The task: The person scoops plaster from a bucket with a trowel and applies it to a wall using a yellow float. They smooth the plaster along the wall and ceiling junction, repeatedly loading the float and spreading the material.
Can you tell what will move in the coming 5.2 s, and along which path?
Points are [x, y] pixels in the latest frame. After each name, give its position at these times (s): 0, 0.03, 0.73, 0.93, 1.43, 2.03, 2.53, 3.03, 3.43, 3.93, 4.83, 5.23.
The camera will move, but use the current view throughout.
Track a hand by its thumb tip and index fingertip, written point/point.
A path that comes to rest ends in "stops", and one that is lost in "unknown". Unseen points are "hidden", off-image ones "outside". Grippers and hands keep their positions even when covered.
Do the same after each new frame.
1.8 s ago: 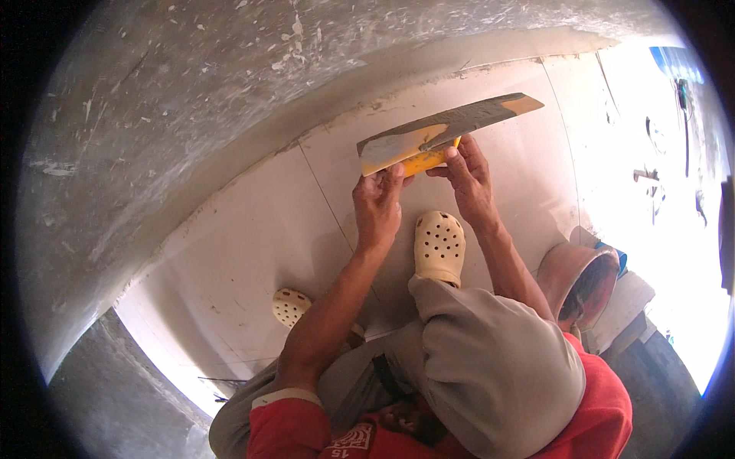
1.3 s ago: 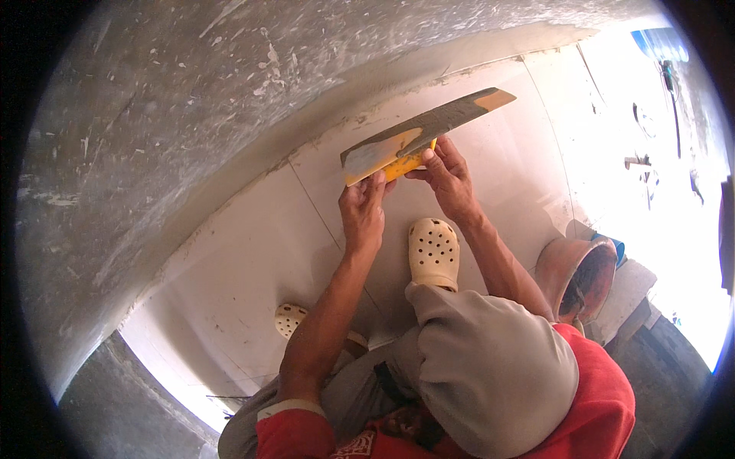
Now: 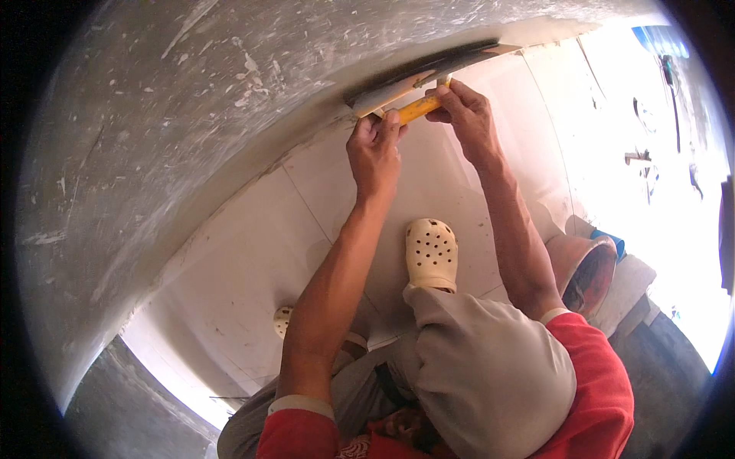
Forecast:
yellow plastering float: [425, 79] [426, 77] [318, 197] [308, 178] [313, 147] [301, 144] [300, 164] [351, 195] [354, 180] [329, 171] [344, 162] [337, 164]
pointed metal trowel: [571, 306] [571, 306] [571, 306] [571, 306] [571, 306] [571, 306] [571, 306] [571, 306] [573, 301] [574, 297] [591, 287] [580, 280]
left hand: [392, 111]/[391, 110] [394, 110]/[392, 109] [272, 252]/[271, 238] [271, 227]/[274, 217] [277, 186]/[283, 183] [266, 185]/[273, 182] [257, 221]/[257, 212] [316, 236]/[314, 216] [304, 225]/[301, 204] [271, 224]/[270, 191] [280, 224]/[277, 182] [273, 225]/[271, 183]
right hand: [438, 88]/[427, 91] [441, 86]/[430, 89] [327, 214]/[323, 204] [313, 197]/[315, 189] [319, 160]/[327, 158] [311, 155]/[322, 155] [306, 183]/[308, 176] [361, 210]/[355, 200] [587, 271]/[603, 255] [573, 315]/[581, 320] [605, 309]/[608, 300] [589, 311]/[591, 303]

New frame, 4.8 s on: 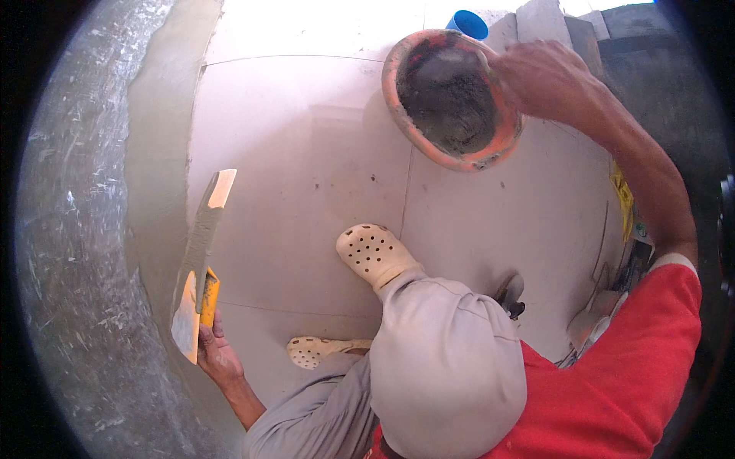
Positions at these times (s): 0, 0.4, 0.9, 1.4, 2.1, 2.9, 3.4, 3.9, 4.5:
yellow plastering float: [202, 264] [203, 268] [204, 264] [208, 259] [223, 231] [173, 282] [161, 281] [165, 288] [158, 292]
pointed metal trowel: [473, 92] [459, 101] [462, 106] [483, 116] [373, 65] [219, 216] [229, 182] [167, 241] [118, 239]
left hand: [201, 329]/[189, 309] [202, 332]/[190, 311] [199, 328]/[187, 307] [196, 326]/[181, 304] [220, 322]/[196, 289] [197, 349]/[170, 321] [187, 343]/[161, 319] [194, 357]/[172, 322] [190, 364]/[164, 323]
right hand: [515, 87]/[509, 75] [509, 110]/[501, 101] [506, 114]/[498, 109] [548, 118]/[537, 119] [517, 131]/[482, 88] [313, 215]/[295, 191] [332, 210]/[313, 183] [262, 246]/[242, 222] [266, 249]/[250, 232]

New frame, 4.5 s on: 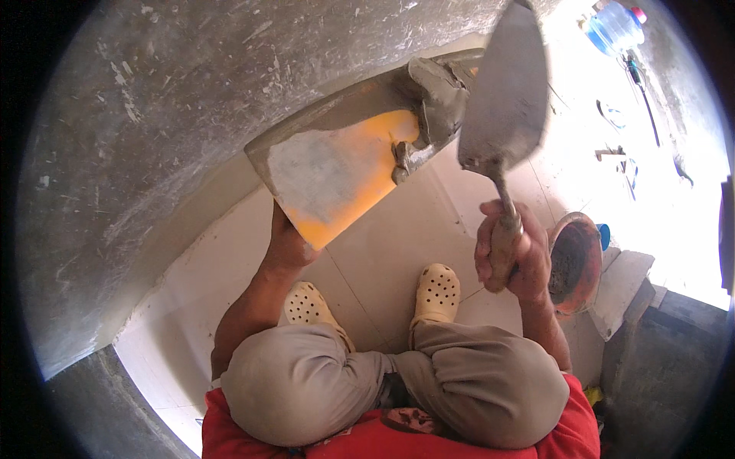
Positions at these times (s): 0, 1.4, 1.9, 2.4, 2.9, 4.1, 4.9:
yellow plastering float: [373, 140] [321, 231] [298, 202] [289, 182] [289, 179] [248, 156] [257, 200]
left hand: [301, 206]/[315, 152] [264, 272]/[270, 252] [253, 234]/[266, 213] [261, 206]/[272, 194] [254, 201]/[263, 198] [213, 196]/[226, 190] [222, 222]/[234, 219]
right hand: [519, 239]/[484, 213] [498, 241]/[492, 221] [319, 205]/[318, 202] [303, 183]/[305, 179] [298, 183]/[300, 181] [266, 155]/[272, 158] [262, 208]/[268, 202]

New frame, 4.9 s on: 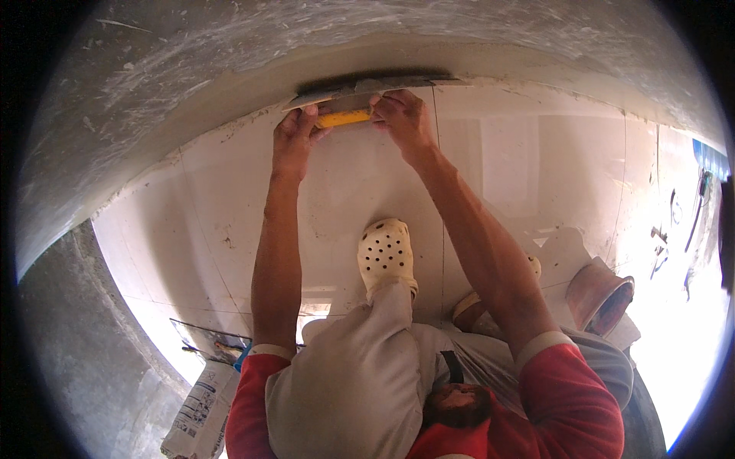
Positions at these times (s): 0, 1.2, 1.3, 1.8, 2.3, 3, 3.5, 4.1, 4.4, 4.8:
yellow plastering float: [367, 92] [392, 64] [400, 92] [408, 95] [409, 89] [431, 65] [470, 114] [485, 92] [487, 86] [513, 74]
left hand: [313, 103]/[320, 102] [289, 99]/[301, 90] [314, 114]/[317, 103] [359, 105]/[358, 104] [363, 96]/[362, 97] [355, 74]/[353, 67] [414, 133]/[408, 123] [447, 99]/[440, 99] [449, 87]/[444, 88] [469, 77]/[461, 77]
right hand: [370, 104]/[375, 99] [407, 80]/[411, 72] [409, 99]/[410, 91] [413, 104]/[414, 100] [414, 95]/[414, 91] [444, 70]/[441, 66] [477, 119]/[473, 114] [489, 101]/[484, 96] [490, 92]/[486, 92] [522, 82]/[514, 84]

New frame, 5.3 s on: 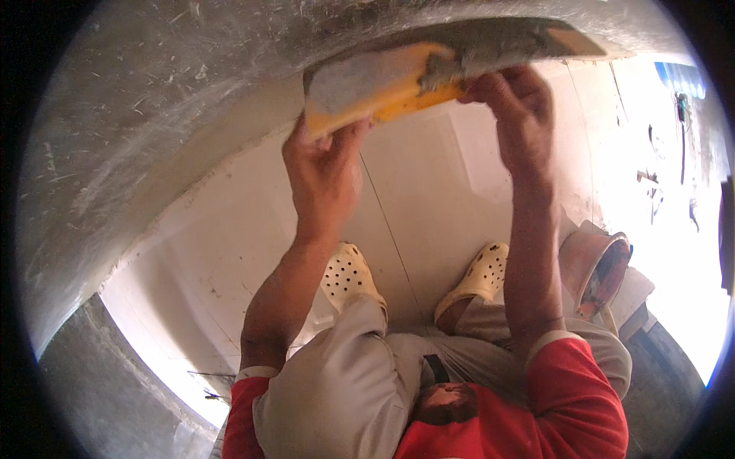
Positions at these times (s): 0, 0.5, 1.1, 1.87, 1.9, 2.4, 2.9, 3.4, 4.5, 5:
yellow plastering float: [442, 67] [355, 138] [265, 163] [244, 159] [244, 158] [200, 154] [239, 180] [247, 166] [198, 168] [249, 178]
left hand: [362, 110]/[358, 102] [307, 177]/[305, 171] [228, 202]/[228, 193] [202, 185]/[216, 181] [201, 184]/[216, 180] [158, 187]/[179, 177] [194, 203]/[210, 191] [203, 193]/[217, 184] [160, 200]/[176, 189] [214, 215]/[213, 203]
right hand: [469, 71]/[459, 67] [359, 147]/[358, 145] [268, 175]/[270, 173] [252, 162]/[257, 163] [250, 161]/[256, 162] [208, 155]/[220, 155] [246, 181]/[256, 174] [254, 173]/[262, 168] [207, 171]/[221, 163] [252, 185]/[260, 169]

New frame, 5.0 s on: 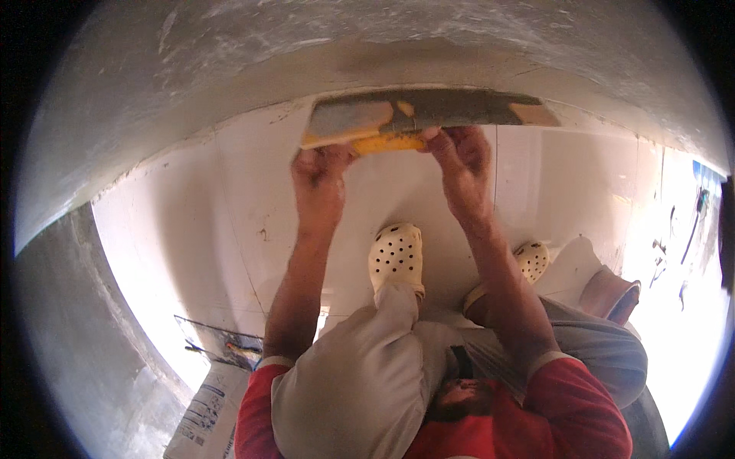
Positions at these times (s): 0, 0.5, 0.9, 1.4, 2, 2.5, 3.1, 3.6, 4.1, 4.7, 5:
yellow plastering float: [419, 117] [502, 141] [629, 153] [634, 143] [632, 124] [632, 127] [625, 126] [619, 122] [596, 107] [549, 82] [524, 76]
left hand: [347, 138]/[343, 125] [435, 142]/[436, 133] [446, 171]/[444, 163] [396, 166]/[395, 158] [394, 166]/[392, 159] [366, 161]/[364, 156] [348, 164]/[347, 158] [343, 162]/[343, 155] [343, 161]/[342, 155] [337, 167]/[339, 159] [336, 172]/[338, 164]
right hand: [430, 126]/[431, 114] [479, 155]/[480, 135] [614, 158]/[615, 150] [620, 147]/[620, 144] [621, 135]/[625, 129] [620, 134]/[622, 123] [616, 129]/[615, 125] [606, 121]/[605, 120] [582, 113]/[581, 106] [531, 103]/[533, 90] [503, 101]/[506, 87]

